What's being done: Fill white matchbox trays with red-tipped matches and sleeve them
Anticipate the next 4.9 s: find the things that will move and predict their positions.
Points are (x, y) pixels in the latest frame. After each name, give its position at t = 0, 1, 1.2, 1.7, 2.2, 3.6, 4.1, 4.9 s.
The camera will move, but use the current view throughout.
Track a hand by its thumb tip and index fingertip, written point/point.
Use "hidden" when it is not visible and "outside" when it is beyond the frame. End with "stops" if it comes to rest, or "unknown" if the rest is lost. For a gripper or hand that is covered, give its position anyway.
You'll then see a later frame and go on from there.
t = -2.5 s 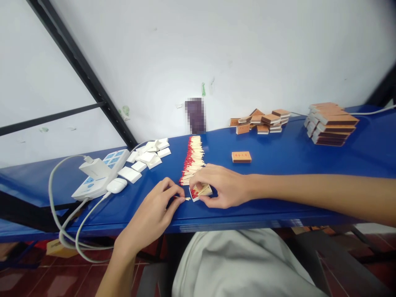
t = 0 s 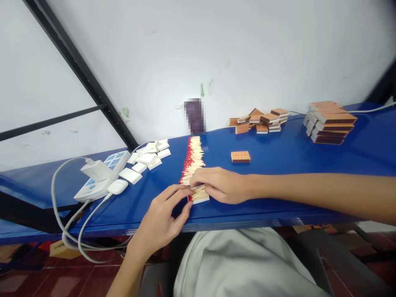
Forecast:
right hand: (207, 187)/(193, 193) (202, 190)/(203, 194) (203, 191)/(202, 195) (201, 195)/(201, 197) (201, 190)/(197, 192) (205, 190)/(194, 194) (203, 187)/(194, 190) (201, 181)/(198, 183)

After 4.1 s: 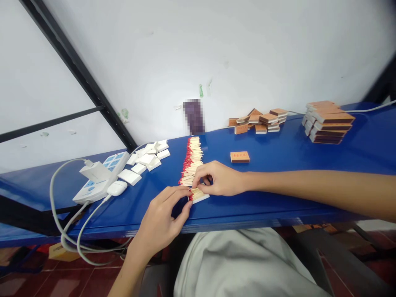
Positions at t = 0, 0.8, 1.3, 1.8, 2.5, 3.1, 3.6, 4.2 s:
white matchbox tray with matches: (199, 196) (197, 201) (195, 204) stops
left hand: (189, 203)/(194, 196) (186, 209)/(197, 196) (175, 191)/(182, 183) (176, 193)/(185, 184) (178, 190)/(179, 187) (180, 192)/(184, 185) stops
right hand: (203, 188)/(194, 191) (201, 182)/(198, 183) (198, 185)/(192, 186) (199, 187)/(193, 190) stops

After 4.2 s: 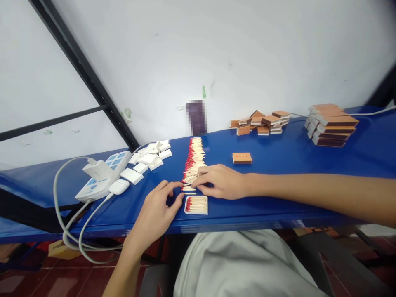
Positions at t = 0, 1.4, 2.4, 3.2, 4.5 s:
left hand: (182, 192)/(185, 186) (175, 192)/(182, 187) (174, 193)/(181, 192) (175, 193)/(182, 191) (178, 194)/(186, 187)
right hand: (199, 188)/(192, 191) (200, 189)/(190, 189) (206, 187)/(204, 192) (203, 187)/(194, 190) (201, 187)/(191, 189)

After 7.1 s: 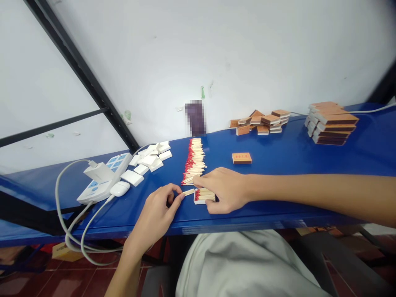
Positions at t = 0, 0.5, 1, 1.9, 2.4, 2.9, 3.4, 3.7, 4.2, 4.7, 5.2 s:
white matchbox tray with matches: (204, 196) (204, 193) (204, 190) (203, 189) (205, 190) (201, 190) (198, 194) (198, 196) stops
left hand: (184, 193)/(182, 198) (183, 193)/(182, 200) (183, 193)/(181, 201) (183, 194)/(187, 195) (184, 192)/(182, 203) (183, 191)/(179, 202) (189, 191)/(187, 200) (193, 193)/(191, 199) (182, 185)/(177, 185) (181, 188)/(180, 190) (175, 187)/(177, 189)
right hand: (208, 203)/(203, 194) (206, 198)/(203, 191) (205, 196)/(202, 188) (204, 196)/(202, 188) (206, 195)/(206, 188) (205, 198)/(195, 183) (203, 202)/(188, 181) (203, 205)/(186, 182) (201, 204)/(192, 194) (201, 204)/(194, 196) (201, 205)/(187, 190)

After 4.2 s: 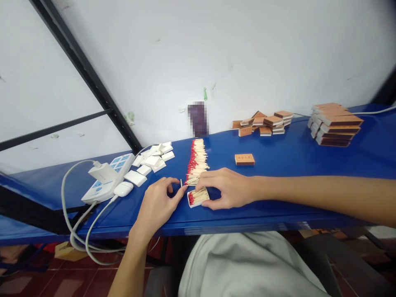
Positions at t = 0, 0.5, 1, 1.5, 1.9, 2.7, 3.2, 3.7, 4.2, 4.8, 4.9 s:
single red-tipped match: (181, 183) (182, 183) (182, 183) (180, 187) (176, 195) (180, 197) hidden hidden hidden hidden hidden
left hand: (185, 186)/(180, 185) (184, 188)/(184, 191) (178, 188)/(180, 190) (175, 190)/(176, 192) (175, 197)/(176, 195) (176, 197)/(175, 204) (195, 196)/(195, 203) (192, 203)/(189, 201) (197, 206)/(197, 197) (196, 210)/(204, 202) (196, 210)/(204, 201)
right hand: (204, 205)/(196, 194) (204, 205)/(197, 196) (204, 205)/(191, 190) (205, 206)/(189, 190) (206, 206)/(191, 196) (205, 205)/(191, 188) (205, 204)/(187, 178) (208, 200)/(201, 194) (208, 198)/(208, 201) (207, 191)/(207, 193) (208, 190)/(206, 191)

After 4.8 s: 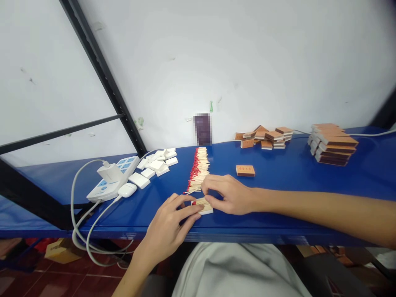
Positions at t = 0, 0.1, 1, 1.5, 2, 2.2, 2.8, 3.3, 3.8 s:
white matchbox tray with matches: (203, 206) (202, 206) (201, 206) (203, 214) (215, 220) (243, 184) (323, 168) (322, 164) (322, 164)
orange matchbox sleeve: (245, 171) (245, 171) (219, 197) (214, 209) (226, 214) (258, 180) (339, 167) (336, 164) (336, 164)
left hand: (197, 216)/(205, 209) (196, 216)/(205, 208) (197, 213)/(200, 199) (212, 229)/(204, 208) (218, 246)/(204, 212) (194, 205)/(188, 199) (156, 182)/(154, 181) (160, 181)/(159, 176) (159, 182)/(159, 177)
right hand: (208, 198)/(208, 200) (210, 197)/(208, 198) (218, 211)/(213, 198) (215, 228)/(208, 208) (230, 232)/(221, 217) (258, 194)/(248, 184) (333, 172)/(325, 169) (336, 156)/(332, 148) (336, 148)/(333, 143)

